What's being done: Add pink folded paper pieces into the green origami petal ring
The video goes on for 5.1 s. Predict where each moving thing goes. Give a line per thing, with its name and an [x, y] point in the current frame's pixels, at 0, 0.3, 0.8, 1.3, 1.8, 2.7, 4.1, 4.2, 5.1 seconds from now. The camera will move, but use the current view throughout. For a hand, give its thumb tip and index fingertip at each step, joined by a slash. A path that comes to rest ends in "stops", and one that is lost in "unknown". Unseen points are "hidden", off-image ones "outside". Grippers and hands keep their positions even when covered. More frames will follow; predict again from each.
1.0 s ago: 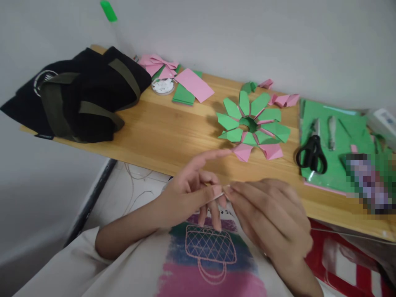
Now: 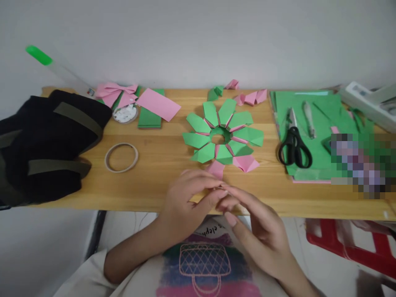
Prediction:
green origami petal ring: [220, 134] [220, 134] [220, 134] [220, 134] [220, 134] [229, 139] stops
pink folded paper piece: [216, 169] [216, 169] [216, 169] [216, 169] [226, 170] [236, 185] [227, 203] [226, 204] [221, 206]
small white strip of tape: hidden [224, 177] [230, 183] hidden hidden [244, 155] [249, 171] [243, 173] hidden
left hand: [223, 188]/[229, 190] [225, 180]/[230, 185] [224, 186]/[236, 186] [203, 179]/[205, 176] [222, 165]/[217, 164] [234, 172]/[235, 184] [226, 206]/[229, 190] [225, 201]/[229, 194] [220, 195]/[213, 207]
right hand: [228, 216]/[223, 186] [231, 206]/[226, 176] [235, 189]/[235, 182] [246, 176]/[254, 152] [238, 165]/[233, 142] [246, 176]/[245, 154] [243, 193]/[248, 173] [240, 198]/[246, 176] [252, 193]/[268, 170]

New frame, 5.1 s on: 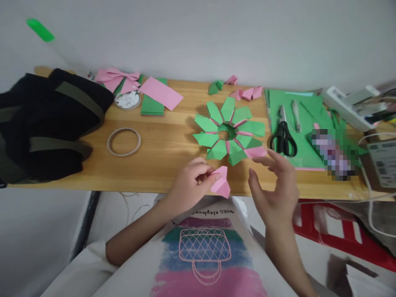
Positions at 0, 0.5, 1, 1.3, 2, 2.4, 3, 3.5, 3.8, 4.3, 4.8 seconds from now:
pink folded paper piece: [221, 182] [217, 155] [180, 148] stops
small white strip of tape: hidden hidden hidden hidden [244, 154] [245, 152] [253, 147] hidden hidden hidden hidden
left hand: [220, 173]/[214, 183] [216, 141]/[212, 148] [183, 148]/[185, 139] [230, 173]/[233, 181] [230, 165]/[229, 174] [233, 162]/[234, 165] [233, 161]/[237, 170] [223, 150]/[225, 154] [225, 150]/[226, 154] [230, 153]/[230, 152] [229, 152]/[232, 151]
right hand: [248, 171]/[263, 149] [241, 144]/[249, 116] [240, 148]/[245, 114] [235, 168]/[248, 141] [234, 170]/[246, 146] [232, 172]/[248, 144] [243, 169]/[257, 142] [238, 141]/[227, 124] [241, 145]/[229, 125] [241, 149]/[232, 126] [244, 149]/[235, 125]

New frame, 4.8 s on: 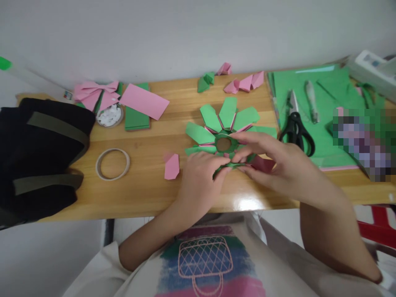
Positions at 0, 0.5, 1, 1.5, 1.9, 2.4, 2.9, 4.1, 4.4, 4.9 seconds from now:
green origami petal ring: [225, 141] [229, 142] [231, 142] [234, 143] [234, 143] [234, 143] [234, 143] [235, 135] stops
small white strip of tape: hidden [227, 138] [229, 142] [235, 154] [240, 155] [240, 164] [241, 163] [239, 158] [238, 157] [234, 150]
left hand: [227, 166]/[230, 164] [230, 166]/[236, 164] [231, 169]/[238, 169] [230, 171]/[235, 170] [232, 175]/[236, 174] [227, 175]/[230, 177] [230, 178]/[233, 178] [231, 151]/[228, 158] [231, 150]/[230, 155] [229, 145]/[237, 150]
right hand: [243, 164]/[228, 137] [248, 164]/[231, 140] [248, 167]/[233, 145] [252, 178]/[239, 151] [254, 180]/[237, 157] [256, 185]/[236, 164] [257, 184]/[236, 164] [257, 138]/[247, 115] [254, 154]/[247, 158] [244, 144]/[244, 158]

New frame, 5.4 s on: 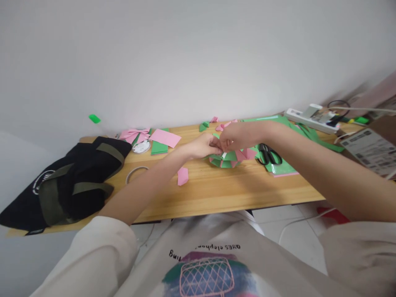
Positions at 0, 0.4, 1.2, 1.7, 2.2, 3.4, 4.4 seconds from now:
green origami petal ring: [224, 153] [224, 154] [224, 152] [222, 153] [217, 147] [211, 145] [210, 143]
small white strip of tape: [224, 154] [223, 155] [225, 144] [222, 148] [216, 147] [213, 145] [214, 145]
left hand: [220, 154]/[225, 154] [219, 153]/[223, 154] [223, 155]/[222, 152] [221, 155]/[220, 153] [218, 144]/[219, 147] [210, 142]/[213, 148] [210, 138]/[213, 149]
right hand: [230, 148]/[236, 156] [228, 148]/[233, 155] [229, 152]/[225, 155] [228, 151]/[232, 156] [223, 145]/[229, 150] [215, 141]/[218, 145] [217, 146]/[216, 146]

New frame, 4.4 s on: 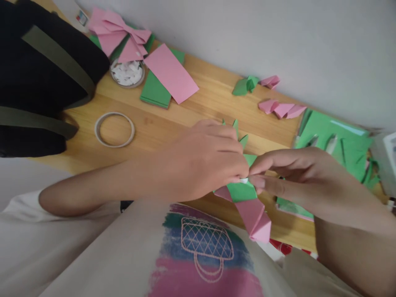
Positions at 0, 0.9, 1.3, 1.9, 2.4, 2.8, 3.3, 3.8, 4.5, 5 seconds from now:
green origami petal ring: [238, 169] [239, 165] [239, 166] [236, 165] [235, 166] [234, 165] [230, 176] [226, 179] [217, 183] [210, 185]
pink folded paper piece: [174, 159] [174, 159] [174, 159] [174, 159] [174, 159] [174, 159] [174, 159] [174, 159] [174, 159] [159, 163]
small white strip of tape: [244, 180] hidden hidden hidden hidden [216, 193] hidden hidden hidden hidden
left hand: [246, 171]/[236, 180] [242, 184]/[233, 195] [237, 187]/[242, 193] [235, 181]/[236, 183] [234, 177]/[227, 186] [209, 197]/[209, 198] [131, 60]/[134, 68] [118, 56]/[119, 56] [159, 131]/[154, 129] [156, 156]/[158, 153]
right hand: [247, 185]/[245, 185] [244, 182]/[242, 193] [245, 182]/[243, 195] [242, 181]/[241, 192] [243, 184]/[238, 193] [245, 182]/[241, 196] [236, 193]/[230, 206] [234, 194]/[231, 207] [225, 197]/[219, 205] [210, 205]/[205, 209]

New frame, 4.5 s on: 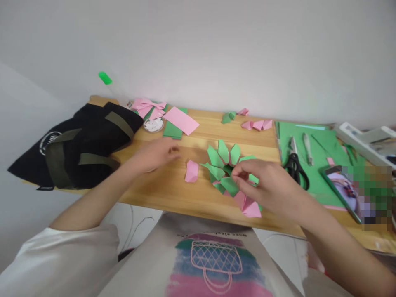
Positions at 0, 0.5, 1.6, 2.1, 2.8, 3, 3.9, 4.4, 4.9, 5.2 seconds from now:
green origami petal ring: [228, 169] [224, 175] [222, 183] [226, 182] stops
pink folded paper piece: [192, 172] [182, 174] [195, 192] [206, 189] [205, 193] [205, 188] [203, 181] [208, 199] stops
left hand: [179, 152]/[175, 152] [180, 168]/[180, 167] [195, 194]/[192, 177] [203, 185]/[202, 182] [200, 191]/[205, 187] [201, 188]/[204, 181] [206, 187]/[201, 170] [207, 190]/[208, 190] stops
right hand: [236, 177]/[235, 186] [229, 189]/[226, 196] [219, 203]/[216, 206] [223, 201]/[220, 210] [231, 207]/[225, 205] [231, 205]/[226, 203] [227, 203]/[221, 203] [229, 199]/[226, 204] stops

